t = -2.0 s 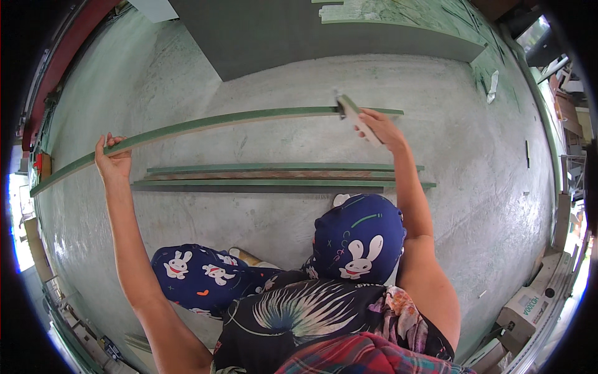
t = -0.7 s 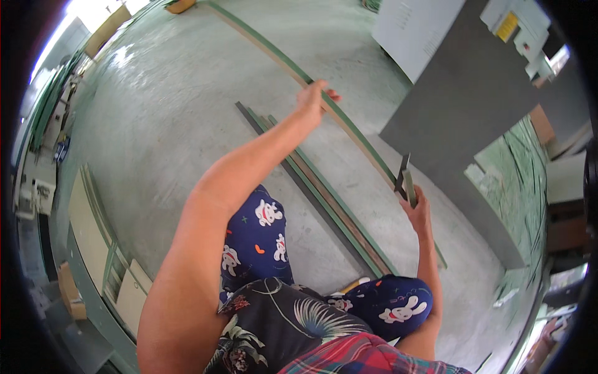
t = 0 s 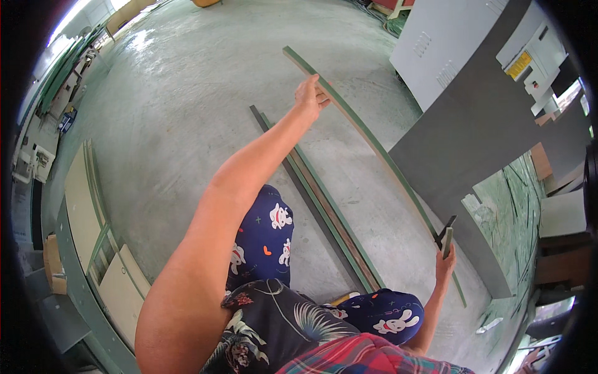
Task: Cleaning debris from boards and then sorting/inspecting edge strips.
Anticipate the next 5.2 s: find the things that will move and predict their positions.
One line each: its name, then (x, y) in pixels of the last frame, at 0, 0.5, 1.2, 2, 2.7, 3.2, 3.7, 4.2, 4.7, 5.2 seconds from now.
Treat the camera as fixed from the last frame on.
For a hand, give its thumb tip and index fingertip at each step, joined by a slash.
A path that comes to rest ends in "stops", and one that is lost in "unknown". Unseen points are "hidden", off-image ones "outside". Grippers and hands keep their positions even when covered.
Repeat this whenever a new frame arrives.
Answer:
wooden-handled scraper with black blade: (448, 239) (460, 256) (424, 168) (382, 138) (453, 256) (438, 241) (415, 222) (416, 200) (418, 197) (393, 202)
long green-edged strip with beige face: (391, 166) (406, 188) (402, 170) (416, 198) (405, 196) (391, 190) (380, 198) (401, 194) (405, 194) (409, 195)
left hand: (317, 76)/(318, 80) (344, 93)/(343, 94) (357, 92)/(364, 105) (337, 87)/(355, 110) (326, 88)/(341, 106) (326, 99)/(333, 115) (295, 107)/(292, 115) (300, 117)/(291, 125) (287, 137)/(276, 144) (295, 146)/(285, 151)
right hand: (438, 252)/(449, 242) (450, 266)/(459, 259) (421, 180)/(422, 169) (377, 154)/(383, 143) (439, 267)/(450, 260) (429, 254)/(441, 243) (410, 236)/(422, 222) (415, 215)/(423, 200) (416, 213)/(425, 200) (398, 217)/(403, 202)

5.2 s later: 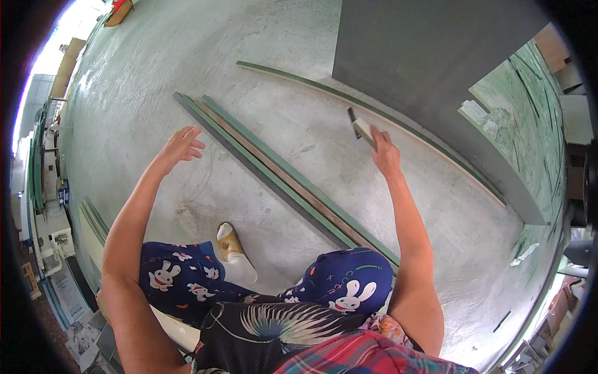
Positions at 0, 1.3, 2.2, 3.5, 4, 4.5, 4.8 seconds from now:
wooden-handled scraper with black blade: (363, 130) (365, 104) (323, 188) (376, 130) (392, 117) (318, 200) (325, 201)
long green strip: (290, 169) (290, 169) (290, 169) (367, 125) (380, 108) (372, 109) (372, 109)
left hand: (196, 127)/(199, 132) (193, 147)/(196, 151) (217, 143)/(217, 142) (209, 151)/(207, 150) (206, 160)/(206, 158) (219, 149)/(217, 147) (229, 147)/(225, 142)
right hand: (376, 146)/(377, 126) (374, 121)/(375, 104) (326, 205)/(332, 184) (388, 147)/(389, 132) (407, 130)/(407, 120) (330, 211)/(334, 197) (331, 214)/(336, 200)

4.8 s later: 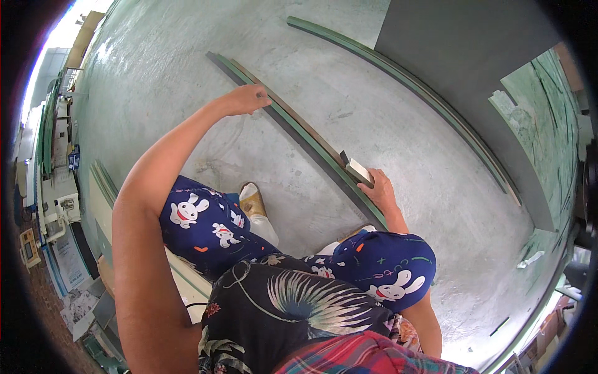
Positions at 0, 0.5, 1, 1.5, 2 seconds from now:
wooden-handled scraper with black blade: (358, 171) (358, 167) (396, 134) (431, 115) (392, 134)
long brown strip with green edge: (315, 137) (322, 135) (367, 119) (405, 98) (406, 90)
left hand: (269, 102)/(263, 99) (261, 101)/(257, 96) (258, 104)/(251, 100) (247, 117)/(240, 114) (251, 116)/(246, 111)
right hand: (362, 185)/(368, 171) (363, 180)/(370, 171) (406, 150)/(411, 141) (435, 131)/(442, 120) (396, 149)/(402, 140)

